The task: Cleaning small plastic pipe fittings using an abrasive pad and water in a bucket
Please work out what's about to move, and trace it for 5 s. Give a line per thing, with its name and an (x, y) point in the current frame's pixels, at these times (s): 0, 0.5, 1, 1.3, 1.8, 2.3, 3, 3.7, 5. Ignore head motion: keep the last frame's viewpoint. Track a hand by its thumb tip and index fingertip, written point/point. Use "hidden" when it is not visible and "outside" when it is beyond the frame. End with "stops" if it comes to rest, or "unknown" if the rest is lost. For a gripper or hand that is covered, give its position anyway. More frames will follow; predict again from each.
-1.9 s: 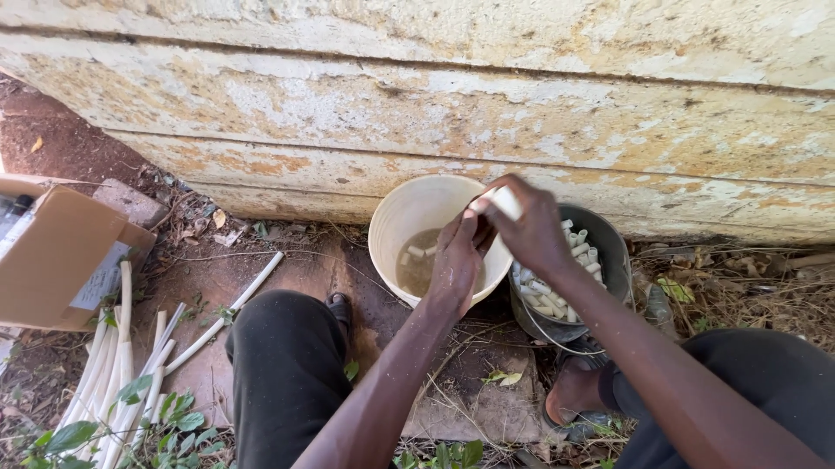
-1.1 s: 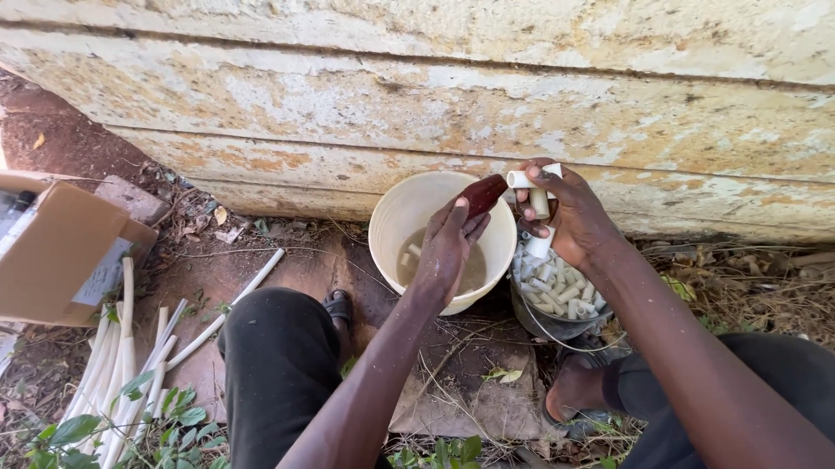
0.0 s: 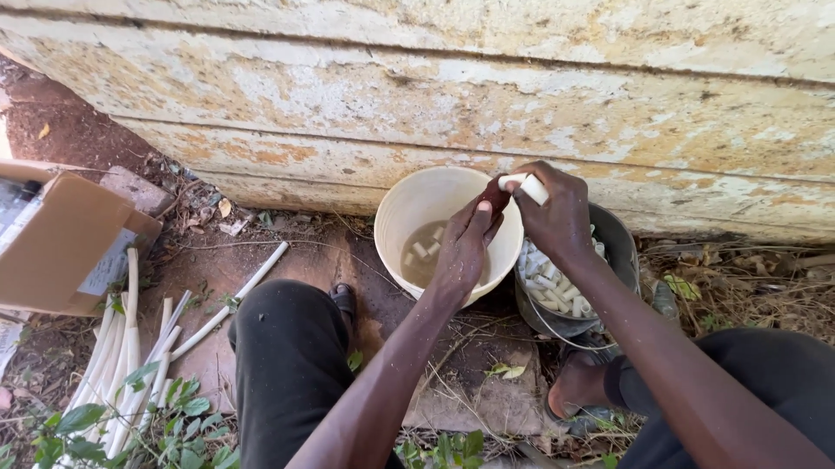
dark red abrasive pad: (493, 197) (492, 203) (489, 203) (489, 190) (484, 187) (481, 184) (482, 184) (484, 184) (475, 189)
handful of short white pipe fittings: (526, 186) (522, 187) (512, 193) (540, 168) (551, 184) (534, 193) (505, 200) (507, 190) (490, 208)
left hand: (481, 205)/(493, 188) (485, 206)/(496, 190) (481, 203)/(491, 188) (478, 197)/(489, 182) (468, 187)/(475, 179) (466, 186)/(481, 173) (472, 192)/(487, 168) (464, 191)/(485, 182) (458, 198)/(471, 187)
right hand: (505, 186)/(508, 177) (503, 183)/(507, 176) (494, 186)/(500, 180) (525, 166)/(524, 162) (541, 172)/(533, 153) (520, 177)/(511, 169) (489, 196)/(492, 186) (488, 186)/(493, 178) (482, 203)/(482, 195)

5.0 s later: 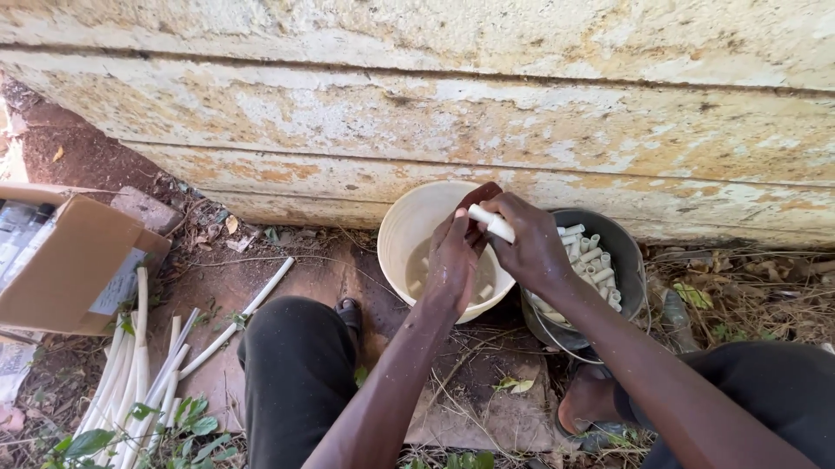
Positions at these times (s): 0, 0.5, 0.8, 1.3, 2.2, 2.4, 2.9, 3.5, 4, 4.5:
dark red abrasive pad: (478, 203) (482, 194) (483, 197) (483, 200) (482, 202) (480, 211) (477, 203) (481, 199) (491, 212) (493, 232)
handful of short white pipe fittings: (493, 223) (500, 216) (511, 208) (520, 200) (513, 206) (511, 209) (504, 220) (514, 212) (520, 202) (527, 242)
left hand: (461, 212)/(474, 201) (464, 205)/(481, 191) (471, 211)/(488, 198) (467, 208)/(484, 192) (464, 205)/(482, 198) (461, 209)/(480, 202) (460, 211)/(475, 202) (456, 210)/(469, 203) (474, 217)/(485, 206) (475, 242)/(484, 224)
right hand: (485, 218)/(485, 210) (492, 212)/(494, 210) (510, 197)/(508, 225) (513, 189)/(510, 199) (494, 208)/(496, 201) (491, 213)/(494, 204) (497, 234)/(493, 210) (504, 209)/(508, 203) (509, 206)/(512, 202) (525, 233)/(516, 228)

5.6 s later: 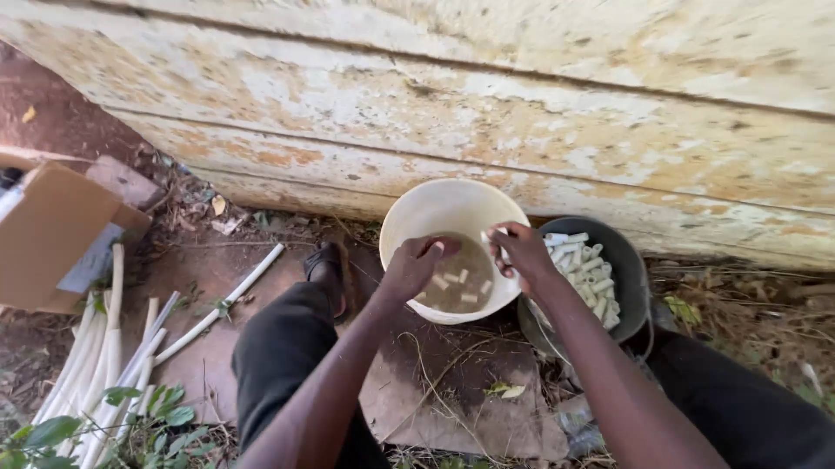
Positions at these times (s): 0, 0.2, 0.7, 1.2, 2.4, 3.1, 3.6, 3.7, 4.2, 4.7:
dark red abrasive pad: (445, 245) (456, 254) hidden hidden (420, 239) (426, 235) (437, 230) (431, 229) (418, 228) (414, 239)
handful of short white pipe fittings: (500, 246) (468, 243) (448, 271) (432, 294) (477, 264) (507, 259) (473, 250) (469, 266) hidden hidden
white plastic bucket: (454, 251) (454, 251) (454, 251) (454, 251) (454, 251) (454, 251) (454, 251) (454, 251) (421, 246) (429, 254)
left hand: (450, 242)/(458, 241) (454, 250)/(454, 262) (424, 286)/(425, 292) (409, 284)/(416, 285) (418, 228)/(425, 233) (419, 228)/(422, 233) (427, 227)/(425, 233) (422, 224)/(420, 231) (411, 224)/(413, 228) (407, 231)/(408, 233)
right hand: (488, 234)/(488, 235) (466, 235)/(467, 239) (450, 279)/(458, 277) (411, 271)/(414, 273) (473, 231)/(458, 256) (503, 254)/(492, 233) (466, 259)/(461, 247) (465, 273)/(457, 271) (457, 312)/(463, 303) (461, 314)/(466, 307)

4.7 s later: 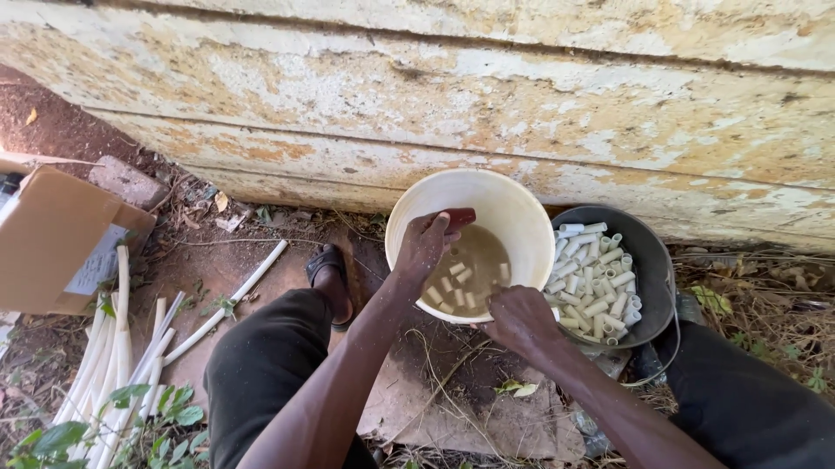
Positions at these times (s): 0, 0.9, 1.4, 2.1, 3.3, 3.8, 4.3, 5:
dark red abrasive pad: (455, 219) (500, 323) (512, 336) (502, 327) (509, 335) (511, 332) stops
handful of short white pipe fittings: hidden (551, 353) (521, 347) (495, 354) (583, 375) (534, 336) (510, 340) (511, 343)
white plastic bucket: (470, 245) (481, 289) stops
left hand: (447, 209)/(450, 209) (482, 346)/(493, 311) (498, 362)/(513, 324) (475, 342)/(500, 329) (476, 347)/(495, 326) (492, 341)/(511, 316) (486, 340)/(508, 321) (486, 341)/(510, 323)
right hand: (497, 317)/(506, 309) (544, 343)/(539, 306) (522, 349)/(517, 328) (501, 351)/(496, 350) (610, 350)/(588, 324) (526, 343)/(523, 327) (520, 338)/(515, 334) (521, 340)/(514, 344)

